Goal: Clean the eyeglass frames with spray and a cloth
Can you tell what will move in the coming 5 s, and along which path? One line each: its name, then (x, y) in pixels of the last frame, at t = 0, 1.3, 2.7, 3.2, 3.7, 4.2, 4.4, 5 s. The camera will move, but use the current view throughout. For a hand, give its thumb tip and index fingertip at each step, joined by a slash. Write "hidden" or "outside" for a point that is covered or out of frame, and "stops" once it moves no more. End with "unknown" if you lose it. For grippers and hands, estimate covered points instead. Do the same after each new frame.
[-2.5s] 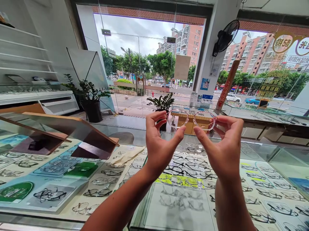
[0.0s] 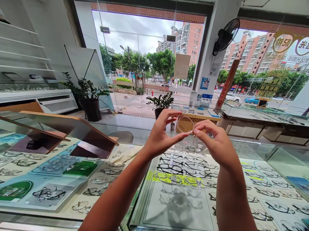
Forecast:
clear pink eyeglass frames: (192, 126) (193, 122) (183, 119) (179, 128) (179, 131) (179, 140) (175, 142) (175, 142)
left hand: (187, 136)/(183, 114) (181, 124)/(179, 119) (187, 127)/(185, 129) (180, 128)/(178, 131) (176, 133)/(176, 134) (175, 139)/(175, 140) (178, 139)/(178, 137) outside
right hand: (194, 130)/(194, 135) (196, 123)/(196, 126) (185, 126)/(183, 128) (182, 129)/(183, 132) (205, 112)/(210, 130) (229, 110)/(225, 131) (239, 110)/(229, 133) (223, 170)/(234, 183)

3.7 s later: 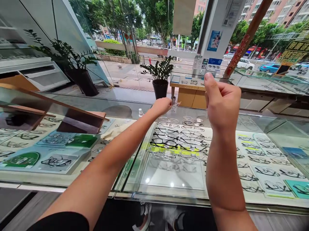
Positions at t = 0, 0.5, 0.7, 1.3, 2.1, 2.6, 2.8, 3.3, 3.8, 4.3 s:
clear pink eyeglass frames: (174, 105) (174, 115) (170, 118) stops
glass display case door: (171, 198) (171, 198) (171, 198) (171, 198) (181, 198) outside stops
left hand: (171, 107)/(171, 108) (170, 114)/(170, 115) (173, 114)/(173, 112) (142, 226)/(141, 223) (151, 190)/(153, 194) outside (149, 208)/(152, 184) (154, 207)/(154, 178) outside/(147, 202) outside/(146, 210)
right hand: (206, 71)/(211, 104) (265, 55)/(237, 106) (302, 50)/(245, 109) (229, 193)/(240, 194) (229, 182)/(235, 181) (231, 187)/(234, 183) (231, 187)/(235, 184) (231, 135)/(232, 136) (195, 123)/(195, 120) (191, 124)/(192, 119)

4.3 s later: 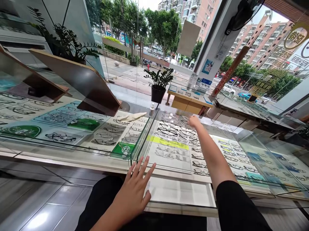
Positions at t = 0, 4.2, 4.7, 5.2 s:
left hand: (146, 186)/(157, 164) (148, 189)/(156, 167) (155, 187)/(156, 167) (156, 188)/(156, 166)
right hand: (187, 122)/(188, 119) (147, 159)/(147, 157) (168, 190)/(165, 192) (188, 126)/(188, 123)

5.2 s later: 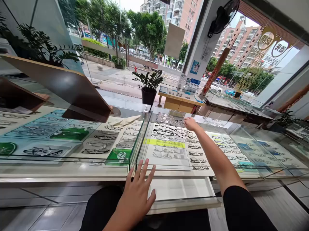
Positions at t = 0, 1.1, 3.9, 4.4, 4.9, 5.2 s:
thin metal eyeglass frames: (184, 122) (181, 134) hidden hidden hidden hidden
left hand: (158, 187)/(157, 166) (157, 187)/(156, 167) (154, 190)/(155, 167) (151, 190)/(155, 167) (150, 187)/(156, 166) (151, 188)/(156, 167)
right hand: (182, 125)/(182, 122) (183, 140)/(177, 138) unknown

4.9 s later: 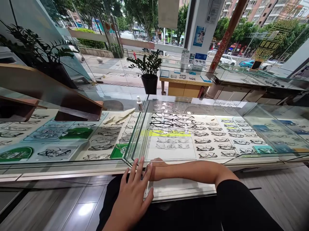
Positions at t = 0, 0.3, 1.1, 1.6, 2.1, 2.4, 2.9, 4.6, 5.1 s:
thin dark-rimmed eyeglass frames: (185, 117) (185, 117) (183, 116) (186, 128) (170, 181) (174, 172) (191, 137) (184, 131) hidden
left hand: (149, 185)/(154, 164) (150, 185)/(154, 164) (149, 184)/(154, 164) (155, 186)/(154, 164) (155, 185)/(154, 164) (154, 186)/(154, 164) (154, 186)/(154, 164) (157, 187)/(155, 164) (156, 187)/(155, 164)
right hand: (146, 174)/(148, 176) (154, 183)/(168, 185) (181, 111)/(185, 116) (182, 144)/(179, 123) (179, 186)/(174, 175) (175, 175)/(176, 168) (181, 145)/(189, 134) (179, 136)/(180, 132) unknown

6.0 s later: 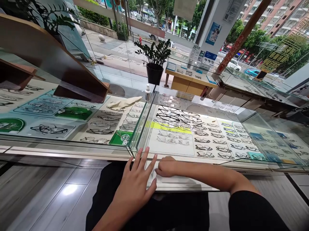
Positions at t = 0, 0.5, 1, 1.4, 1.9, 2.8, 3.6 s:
black eyeglass frames: (190, 120) (190, 120) (191, 118) (198, 131) (180, 170) (185, 131) hidden
right hand: (155, 169)/(162, 170) (187, 124)/(189, 130) (191, 113)/(190, 117) (199, 139)/(192, 130) (180, 178)/(182, 171) (179, 136)/(183, 129) (169, 179)/(167, 172)

